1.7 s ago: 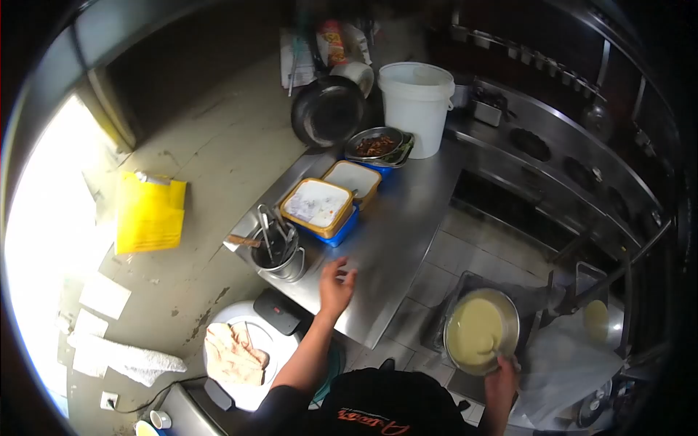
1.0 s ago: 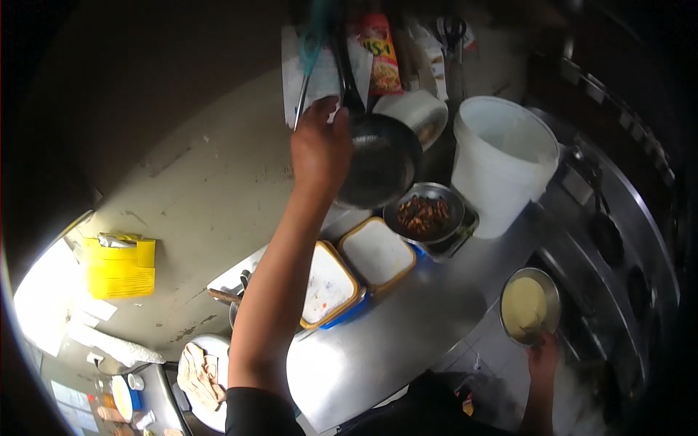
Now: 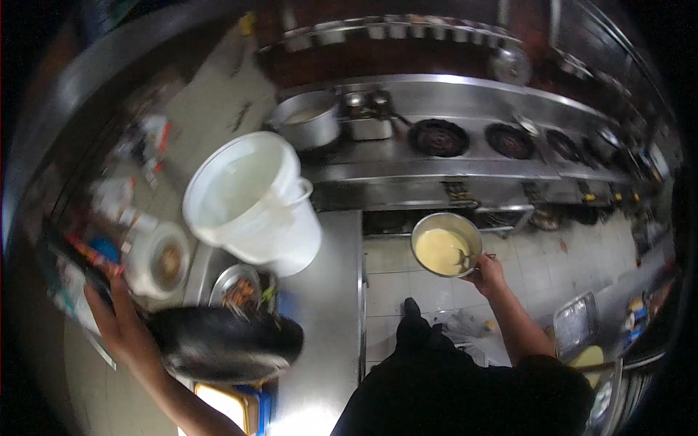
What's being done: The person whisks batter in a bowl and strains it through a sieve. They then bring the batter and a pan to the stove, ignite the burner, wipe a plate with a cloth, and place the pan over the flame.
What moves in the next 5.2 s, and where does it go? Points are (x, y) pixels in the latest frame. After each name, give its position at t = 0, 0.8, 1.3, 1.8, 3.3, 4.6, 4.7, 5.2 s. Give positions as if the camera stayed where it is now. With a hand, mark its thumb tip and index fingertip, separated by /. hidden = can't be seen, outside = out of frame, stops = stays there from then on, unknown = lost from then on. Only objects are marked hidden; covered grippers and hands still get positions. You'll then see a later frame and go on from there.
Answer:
metal bowl of batter: (446, 244) (501, 161) (495, 147) (489, 146) stops
black frying pan: (221, 343) (461, 142) (448, 117) (443, 131) stops
left hand: (112, 279)/(100, 266) (455, 115)/(451, 106) (418, 113)/(423, 115) (411, 136)/(418, 142) (317, 166)/(314, 170) (320, 184)/(322, 183) (319, 179)/(321, 179) (325, 190)/(327, 190)
right hand: (476, 257)/(471, 252) (516, 170)/(515, 169) (505, 154)/(506, 156) (501, 150)/(499, 152) (491, 223)/(494, 223) (484, 194)/(486, 197) (480, 192)/(481, 195) (470, 164)/(474, 169)

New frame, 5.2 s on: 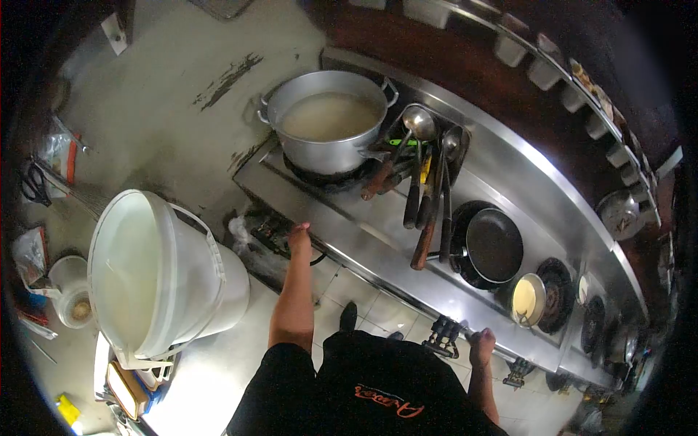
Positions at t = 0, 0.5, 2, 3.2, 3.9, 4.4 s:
thin wire lighting rod: hidden hidden (306, 191) (415, 300) (526, 431) outside
left hand: (303, 227)/(307, 225) (292, 250)/(300, 248) (310, 196)/(310, 190) (417, 313)/(416, 313) (519, 431)/(519, 428) (545, 411)/(543, 412)
right hand: (481, 328)/(479, 338) (446, 307)/(449, 314) (449, 358)/(448, 358) (440, 338)/(441, 331) outside/(525, 435) outside

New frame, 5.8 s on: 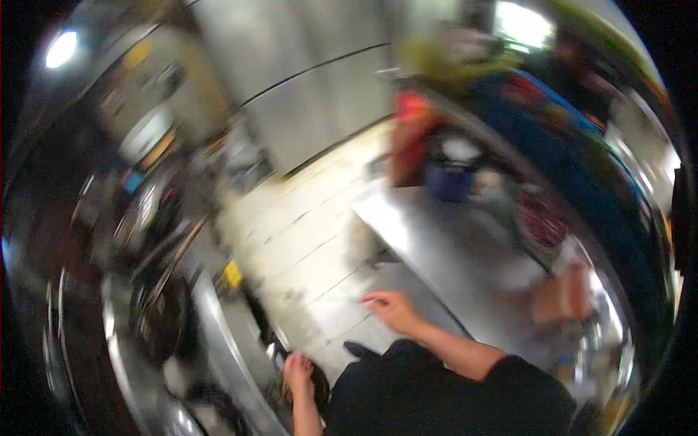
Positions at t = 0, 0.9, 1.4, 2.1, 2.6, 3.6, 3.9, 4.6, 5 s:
thin wire lighting rod: hidden (234, 262) (226, 285) (212, 215) (207, 157) (156, 163) (151, 163) (152, 169) (151, 163)
left hand: (298, 352)/(300, 352) (321, 357)/(323, 363) (324, 358)/(323, 362) (323, 361)/(325, 364) (292, 329)/(298, 333) (275, 238)/(278, 243) (274, 213)/(278, 219) (282, 203)/(287, 205) (279, 202)/(283, 208)
right hand: (368, 304)/(363, 298) (246, 258)/(243, 260) (239, 287)/(236, 286) (242, 280)/(241, 280) (211, 153)/(209, 152) (161, 158)/(161, 159) (156, 155)/(156, 156) (158, 157)/(157, 159) (156, 151)/(156, 153)

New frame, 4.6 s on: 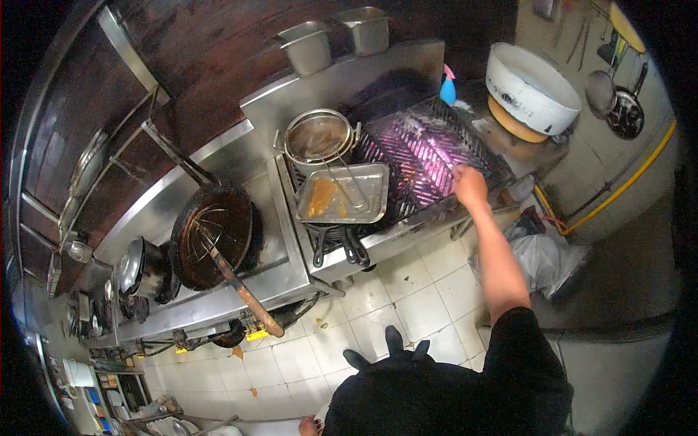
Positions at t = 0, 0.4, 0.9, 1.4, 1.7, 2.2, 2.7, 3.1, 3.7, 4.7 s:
thin wire lighting rod: (429, 170) (436, 168) (431, 167) (445, 166) (402, 152) (196, 253) (129, 331) (123, 341) (117, 337) (113, 304)
left hand: (315, 417)/(319, 417) (319, 414)/(317, 411) (311, 412)/(313, 410) (309, 406)/(309, 406) (304, 404)/(307, 405) (284, 416)/(288, 414) (239, 416)/(245, 416) (209, 419)/(214, 419) (191, 412)/(196, 415) (136, 351)/(136, 352)
right hand: (458, 178)/(455, 174) (466, 174)/(464, 171) (452, 172)/(451, 168) (484, 168)/(480, 164) (462, 164)/(459, 158) (218, 251)/(216, 245) (133, 328)/(133, 326) (125, 333)/(125, 331) (117, 328)/(118, 327) (114, 301)/(114, 299)

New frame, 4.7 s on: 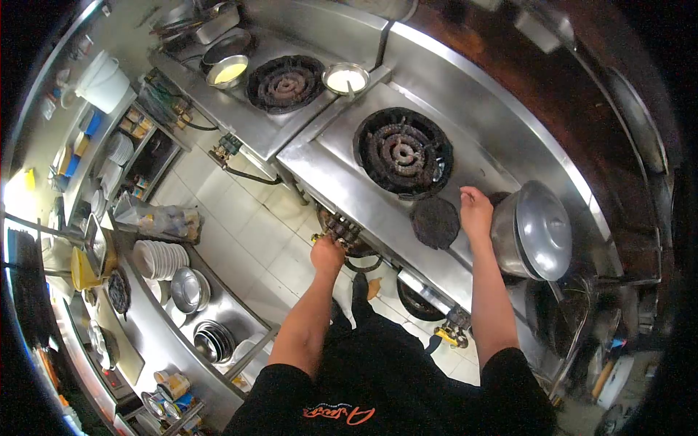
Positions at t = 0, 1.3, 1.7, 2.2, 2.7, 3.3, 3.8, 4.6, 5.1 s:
black frying pan: (227, 48) (227, 48) (227, 48) (227, 48) (227, 48) (227, 48) (227, 48) (228, 25) (230, 26)
thin wire lighting rod: (435, 177) (435, 170) (399, 151) (292, 102) (272, 74) (255, 50) (235, 38) (206, 43) (205, 46)
left hand: (337, 244)/(332, 243) (314, 253)/(311, 253) (243, 297)/(242, 299) (188, 249)/(188, 250) (186, 140)/(184, 140) (184, 64)/(180, 50) (193, 64)/(193, 61) (201, 44)/(201, 42) (174, 101)/(172, 109)
right hand: (465, 195)/(465, 190) (463, 189)/(461, 185) (420, 170)/(419, 166) (307, 123)/(310, 120) (278, 91)/(281, 89) (255, 61)/(258, 60) (228, 48)/(232, 47) (207, 49)/(209, 46) (208, 45)/(211, 45)

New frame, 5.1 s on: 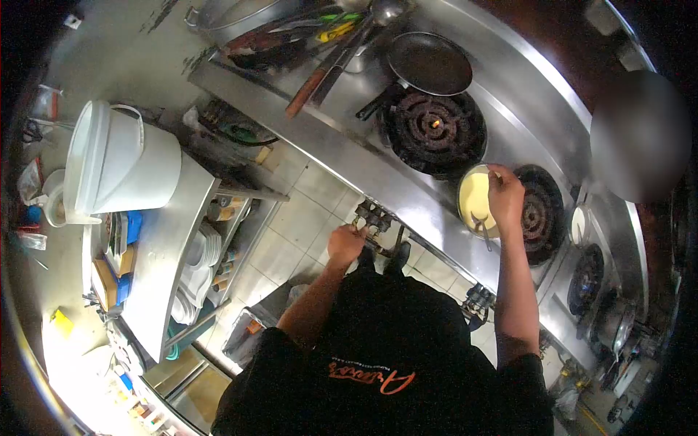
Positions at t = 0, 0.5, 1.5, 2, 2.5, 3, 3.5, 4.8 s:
thin wire lighting rod: (462, 149) (463, 150) (466, 158) (607, 237) (557, 431) (549, 426) (570, 416) hidden
left hand: (365, 226)/(355, 234) (368, 237)/(364, 235) (366, 239)/(361, 238) (364, 261)/(360, 253) (432, 300)/(424, 295) (462, 336)/(455, 336) (513, 355)/(508, 354) (515, 401)/(507, 398)
right hand: (493, 173)/(491, 168) (490, 175)/(488, 168) (494, 184)/(492, 178) (590, 308)/(591, 301) outside outside (560, 427)/(560, 426) (554, 382)/(556, 381)

